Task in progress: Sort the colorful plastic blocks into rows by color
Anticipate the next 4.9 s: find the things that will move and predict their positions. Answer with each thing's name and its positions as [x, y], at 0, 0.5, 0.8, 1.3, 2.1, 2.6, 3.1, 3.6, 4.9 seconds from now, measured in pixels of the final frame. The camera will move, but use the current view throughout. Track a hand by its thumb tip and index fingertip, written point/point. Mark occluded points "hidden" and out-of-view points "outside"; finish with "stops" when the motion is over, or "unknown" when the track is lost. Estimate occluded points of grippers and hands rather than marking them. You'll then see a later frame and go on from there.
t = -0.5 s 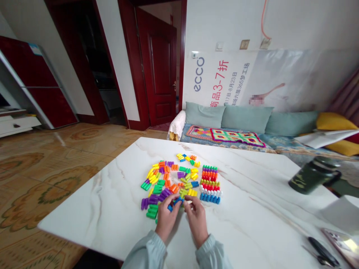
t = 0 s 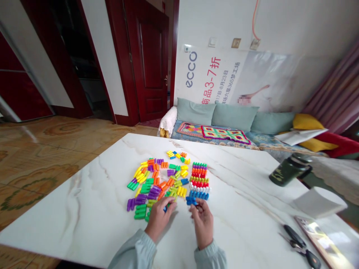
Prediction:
blue plastic block: [191, 201] [215, 199] [214, 196] [212, 197] [212, 197] [199, 203] [196, 202] [192, 200] [192, 200]
small blue plastic block: [166, 208] [167, 210] [167, 210] [166, 210] [167, 210] [167, 210] [171, 212] [175, 213] [199, 200]
left hand: [175, 202]/[176, 201] [174, 203]/[177, 204] [174, 203]/[176, 204] [174, 203]/[176, 205] [175, 204]/[176, 205] [175, 204]/[176, 205] [171, 201]/[174, 199] [171, 203]/[177, 198] [176, 205]/[177, 211]
right hand: [193, 205]/[194, 202] [218, 201]/[216, 196] [216, 199]/[213, 194] [215, 199]/[212, 193] [212, 199]/[212, 193] [200, 205]/[197, 202] [189, 208]/[187, 203] [170, 216]/[167, 214] [180, 228]/[183, 231]

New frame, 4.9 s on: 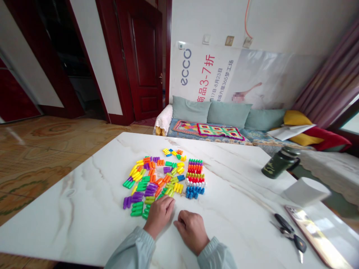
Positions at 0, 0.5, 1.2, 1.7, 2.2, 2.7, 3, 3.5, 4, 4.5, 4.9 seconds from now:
left hand: [173, 200]/[173, 206] [175, 203]/[174, 207] [174, 203]/[175, 204] [174, 204]/[176, 205] [174, 203]/[175, 204] [174, 203]/[175, 204] [174, 203]/[175, 205] [168, 193]/[171, 192] [173, 181]/[175, 182] [175, 183]/[177, 184] [167, 177]/[170, 177]
right hand: [177, 222]/[179, 225] [178, 227]/[178, 229] [178, 233]/[176, 232] [181, 230]/[177, 231] [182, 229]/[178, 231] [182, 229]/[178, 231] [182, 225]/[177, 226] [170, 212]/[167, 211] stops

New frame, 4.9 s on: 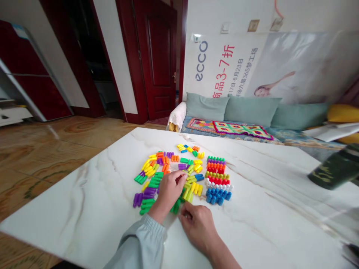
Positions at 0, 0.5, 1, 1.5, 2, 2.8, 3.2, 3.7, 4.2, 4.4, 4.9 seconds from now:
green triple block: [177, 206] [177, 206] [177, 206] [177, 206] [177, 206] [177, 208] [179, 208] [180, 210] [181, 220] stops
yellow and purple block cluster: [149, 172] [149, 172] [149, 172] [149, 172] [149, 172] [149, 172] [149, 170] [151, 171] [167, 168] [173, 174] [169, 173]
green plastic block: [140, 179] [140, 179] [140, 179] [140, 179] [140, 179] [140, 179] [140, 178] [154, 180] [171, 182] [181, 190] [181, 178]
left hand: [183, 174]/[186, 174] [166, 208]/[165, 182] [167, 215]/[172, 198] [165, 207]/[172, 201] [165, 205]/[172, 202] [166, 205]/[173, 202] [147, 168]/[148, 157] [149, 176]/[154, 165] [173, 170]/[170, 162] [179, 179]/[175, 167] [165, 178]/[171, 164]
right hand: [184, 216]/[182, 217] [186, 207]/[187, 211] [186, 206]/[181, 196] [186, 206]/[182, 197] [189, 203]/[185, 190] [182, 213]/[178, 205] [183, 210]/[182, 205] [183, 210]/[181, 204] [182, 204]/[182, 196] [177, 196]/[180, 187] [180, 195]/[180, 183]

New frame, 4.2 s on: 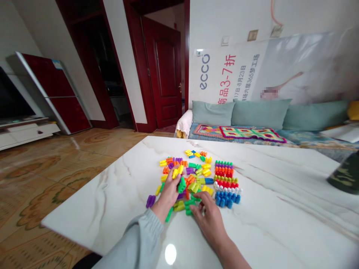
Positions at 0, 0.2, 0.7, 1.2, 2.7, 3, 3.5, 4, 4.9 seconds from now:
yellow and purple block cluster: [177, 173] [183, 178] [180, 178] [180, 173] stops
green plastic block: [182, 185] [191, 193] [191, 181] hidden hidden hidden hidden hidden hidden
left hand: [183, 173]/[180, 166] [189, 182]/[184, 171] [176, 181]/[181, 169] [207, 184]/[211, 180] [192, 193]/[197, 188] [193, 194]/[195, 189] [192, 193]/[192, 191] [191, 189]/[192, 192] [173, 179]/[175, 181]
right hand: [192, 206]/[192, 198] [188, 198]/[190, 190] [191, 197]/[190, 186] [190, 204]/[187, 211] [195, 194]/[195, 190] [195, 194]/[194, 192] [194, 194]/[194, 191] [193, 196]/[193, 196] [181, 213]/[183, 221]

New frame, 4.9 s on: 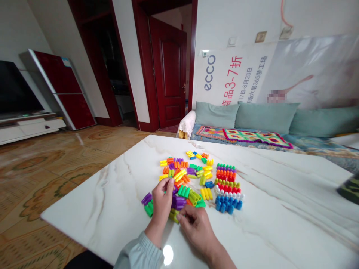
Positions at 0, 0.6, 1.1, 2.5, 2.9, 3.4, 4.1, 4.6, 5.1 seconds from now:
green triple block: [190, 222] [190, 222] [190, 222] [190, 222] [190, 222] [190, 222] [190, 222] [183, 227] [185, 198]
olive green plastic block: [194, 197] [194, 197] [194, 197] [194, 196] [193, 197] [194, 192] [197, 187] hidden hidden
left hand: [173, 180]/[174, 182] [183, 194]/[183, 183] [185, 229]/[186, 196] [182, 210]/[190, 201] [183, 210]/[190, 200] [177, 196]/[188, 186] [165, 187]/[170, 183] [164, 188]/[170, 184] [169, 189]/[175, 186]
right hand: [179, 216]/[181, 224] [181, 216]/[180, 223] [202, 196]/[200, 201] [195, 205]/[196, 196] [194, 205]/[195, 197] [197, 200]/[198, 184] [197, 191]/[199, 180] [189, 227]/[191, 208] [192, 203]/[188, 193]

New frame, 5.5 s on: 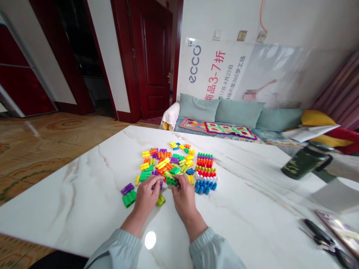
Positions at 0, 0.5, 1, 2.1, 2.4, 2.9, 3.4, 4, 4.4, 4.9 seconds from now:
green triple block: [150, 200] [150, 200] [150, 200] [150, 200] [150, 200] [150, 200] [150, 200] [146, 202] [147, 202] [153, 185]
left hand: [159, 180]/[165, 179] [161, 181]/[166, 180] [162, 181]/[166, 180] [162, 181]/[166, 180] [163, 181]/[166, 180] [153, 182]/[159, 178] [149, 223]/[156, 213] [151, 208]/[154, 187] [151, 206]/[157, 193] [158, 182]/[161, 181]
right hand: [176, 186]/[173, 178] [184, 176]/[184, 177] [191, 174]/[191, 177] [192, 172]/[191, 181] [192, 173]/[190, 181] [175, 180]/[180, 174] [169, 186]/[171, 184] [162, 201]/[163, 186] [163, 201]/[160, 192] [161, 191]/[162, 183]

